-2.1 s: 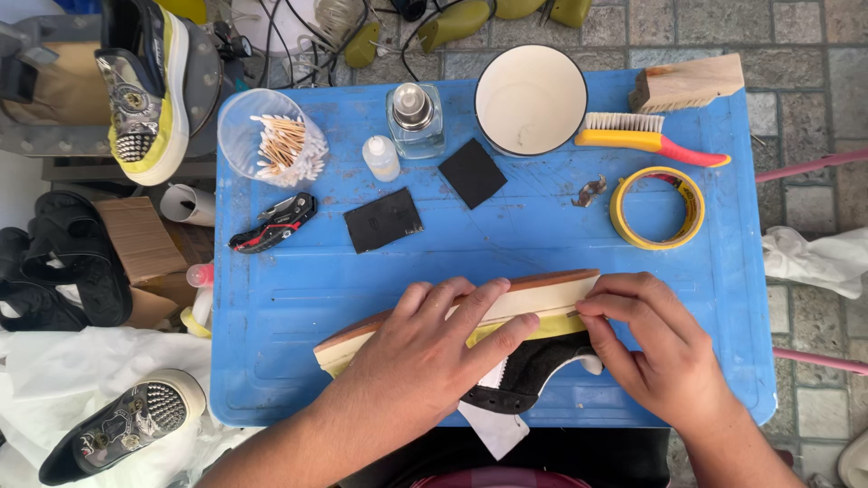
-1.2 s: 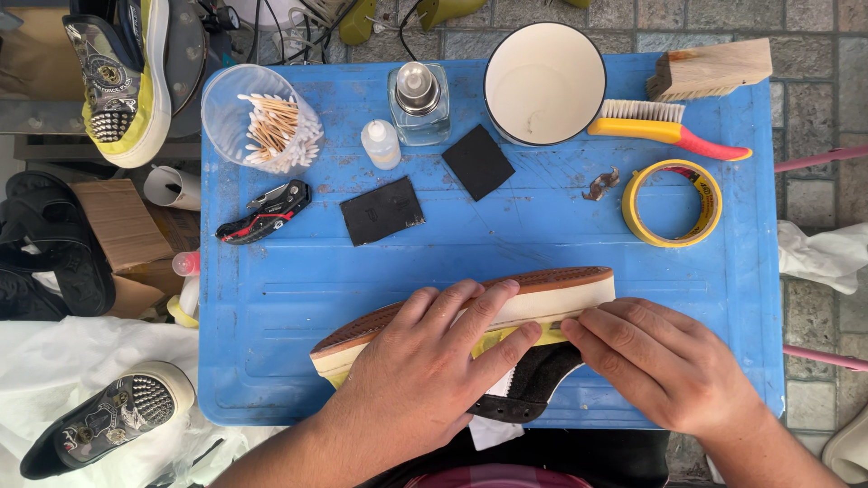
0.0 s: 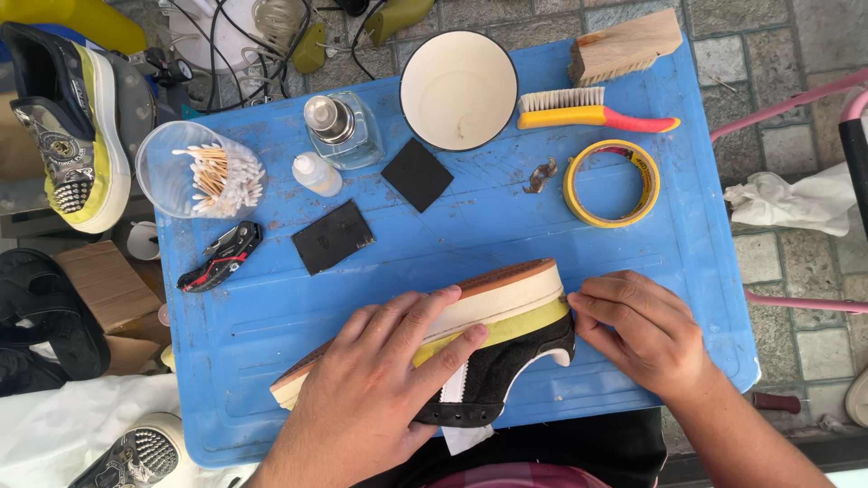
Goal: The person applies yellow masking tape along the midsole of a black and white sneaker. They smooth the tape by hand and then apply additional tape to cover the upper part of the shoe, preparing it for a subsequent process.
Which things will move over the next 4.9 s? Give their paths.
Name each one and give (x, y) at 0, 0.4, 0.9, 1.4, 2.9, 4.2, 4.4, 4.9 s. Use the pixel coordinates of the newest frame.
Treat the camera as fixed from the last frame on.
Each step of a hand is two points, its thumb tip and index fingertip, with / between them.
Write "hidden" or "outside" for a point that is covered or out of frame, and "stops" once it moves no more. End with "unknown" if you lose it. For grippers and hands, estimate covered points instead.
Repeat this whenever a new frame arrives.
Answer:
black and white sneaker with yellow tape: (454, 347) (454, 347) (440, 362) outside outside outside stops
small folded piece of sandpaper: (564, 298) hidden hidden hidden outside (613, 484) (610, 478) (606, 468)
left hand: (430, 432)/(481, 325) (428, 429)/(481, 325) (537, 404)/(533, 277) outside/(612, 420) outside/(601, 453) outside/(573, 420) stops
right hand: (570, 308)/(580, 296) (571, 302)/(586, 298) (607, 304)/(611, 295) (699, 420)/(709, 416) outside (647, 487)/(638, 484) (646, 484)/(638, 479) (642, 474)/(633, 466)

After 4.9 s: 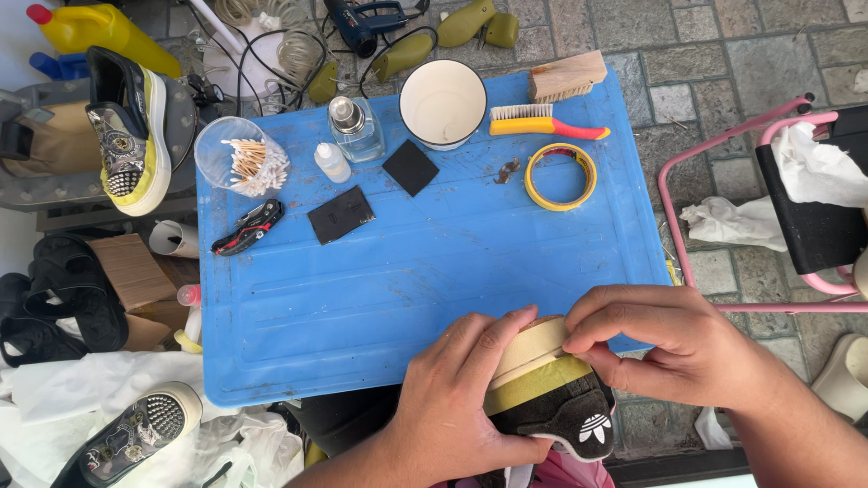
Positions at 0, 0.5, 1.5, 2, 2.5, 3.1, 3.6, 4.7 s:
black and white sneaker with yellow tape: (540, 396) (539, 397) (443, 385) (425, 383) (429, 382) (421, 375) (394, 384) (375, 370)
small folded piece of sandpaper: (559, 352) (532, 344) (481, 327) (444, 333) (445, 333) (453, 325) (428, 326) (517, 262)
left hand: (546, 442)/(531, 308) (543, 439)/(534, 309) (431, 419)/(431, 294) (404, 417)/(420, 288) (410, 412)/(421, 290) (410, 400)/(408, 280) (335, 387)/(380, 284) (326, 320)/(342, 273)
right hand: (588, 356)/(577, 344) (589, 358)/(578, 343) (501, 340)/(489, 319) (466, 345)/(451, 324) (464, 347)/(452, 326) (471, 337)/(462, 319) (449, 337)/(432, 317) (531, 276)/(525, 228)

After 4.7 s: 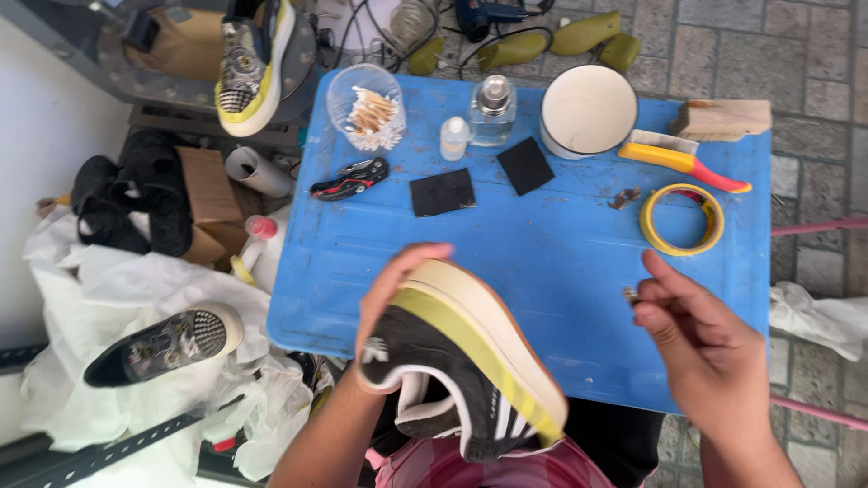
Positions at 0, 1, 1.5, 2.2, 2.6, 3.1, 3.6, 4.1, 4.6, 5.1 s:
black and white sneaker with yellow tape: (464, 358) (619, 307) (621, 307) (621, 295) (618, 297) (617, 296) (616, 291) (617, 290) (618, 295) (618, 298)
small folded piece of sandpaper: (631, 294) (596, 303) (578, 307) (571, 290) (577, 293) (571, 293) hidden hidden hidden hidden
left hand: (439, 295)/(445, 249) (555, 390)/(533, 266) (560, 392)/(551, 265) (574, 383)/(554, 248) (575, 382)/(559, 250) (575, 375)/(556, 251) (577, 372)/(552, 241) stops
right hand: (642, 313)/(652, 263) (796, 324)/(786, 324) (596, 321)/(593, 303) (603, 309)/(590, 284) (600, 302)/(597, 283) (597, 314)/(590, 288) (589, 298)/(586, 277) (594, 314)/(577, 282) (582, 305)/(571, 278) (574, 320)/(561, 286)

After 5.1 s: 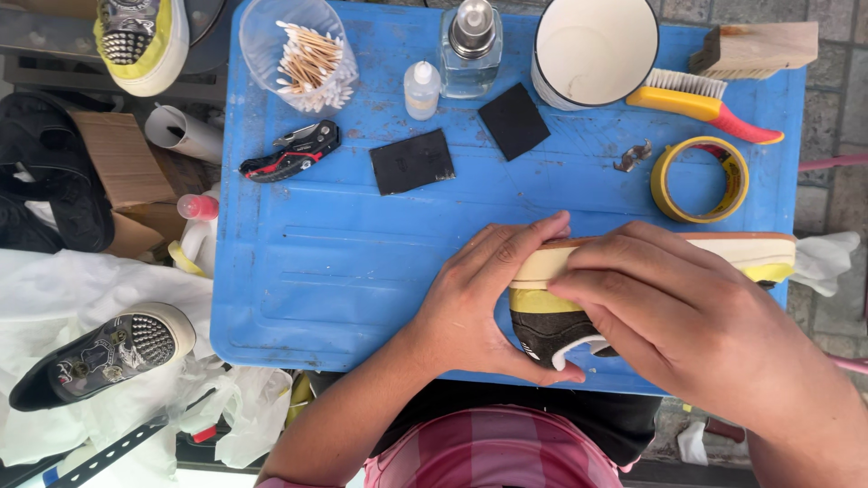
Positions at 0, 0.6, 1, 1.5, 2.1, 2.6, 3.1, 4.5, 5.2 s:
black and white sneaker with yellow tape: (635, 290) (620, 303) (636, 300) (631, 296) (623, 295) (622, 295) (617, 298) (635, 294) (636, 294)
left hand: (581, 374)/(558, 221) (545, 375)/(544, 235) (535, 370)/(540, 235) (533, 369)/(535, 235) (527, 365)/(535, 227) (525, 367)/(531, 226) (520, 372)/(526, 225) (535, 370)/(537, 217) (535, 372)/(533, 219)
right hand: (579, 322)/(564, 284) (662, 279)/(673, 255) (600, 306)/(593, 283) (579, 310)/(569, 277) (566, 312)/(551, 273) (566, 316)/(546, 280) (565, 317)/(551, 279) (633, 298)/(627, 272) (630, 312)/(620, 273)

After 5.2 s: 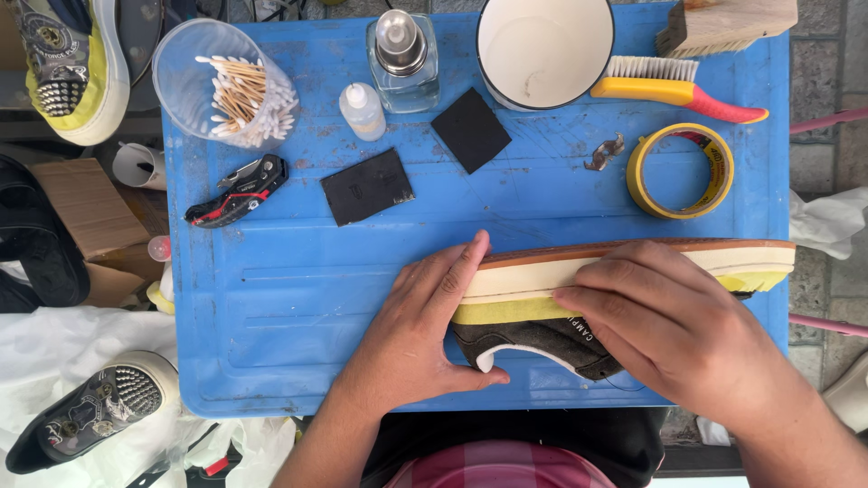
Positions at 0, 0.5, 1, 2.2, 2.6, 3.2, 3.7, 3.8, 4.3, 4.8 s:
left hand: (505, 389)/(482, 234) (510, 409)/(480, 237) (520, 374)/(475, 229) (511, 361)/(476, 231) (511, 361)/(476, 231) (512, 360)/(476, 229) (511, 361)/(476, 231) (509, 360)/(475, 229) (512, 357)/(476, 229) (513, 375)/(477, 228)
right hand: (588, 324)/(570, 287) (604, 311)/(596, 277) (574, 327)/(558, 286) (542, 326)/(524, 291) (552, 331)/(529, 294) (546, 316)/(549, 284) (532, 318)/(533, 289) (535, 321)/(537, 287) (541, 321)/(547, 287) (673, 287)/(685, 260)

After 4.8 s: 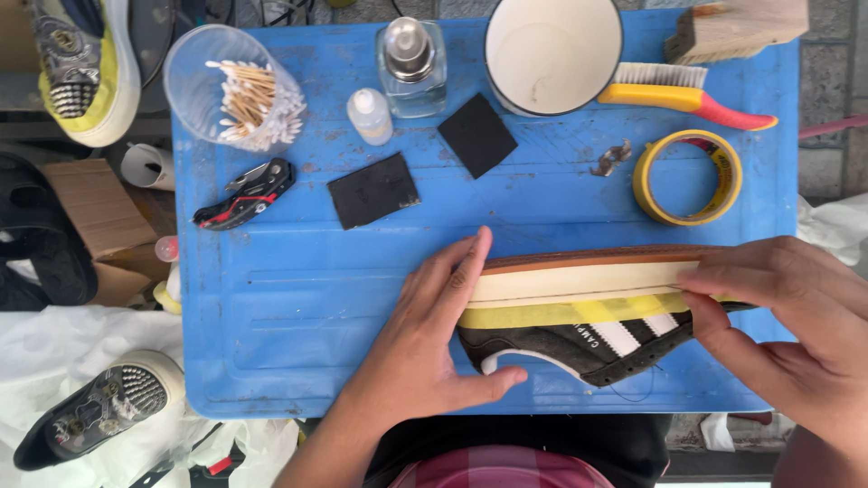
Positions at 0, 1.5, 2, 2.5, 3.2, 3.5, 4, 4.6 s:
black and white sneaker with yellow tape: (604, 309) (610, 305) (608, 307) (615, 307) (617, 306) (623, 301) (641, 300) (643, 293)
left hand: (519, 377)/(483, 230) (540, 298)/(568, 248) (537, 297)/(567, 249) (539, 293)/(569, 245) (538, 288)/(569, 244) (538, 288)/(568, 247) (581, 314)/(604, 249) (694, 288)/(723, 230)
right hand: (680, 289)/(691, 263) (594, 340)/(582, 303) (591, 337)/(582, 306) (587, 331)/(585, 306) (654, 319)/(651, 286) (654, 322)/(649, 290) (737, 286)/(762, 271) (746, 297)/(766, 300)

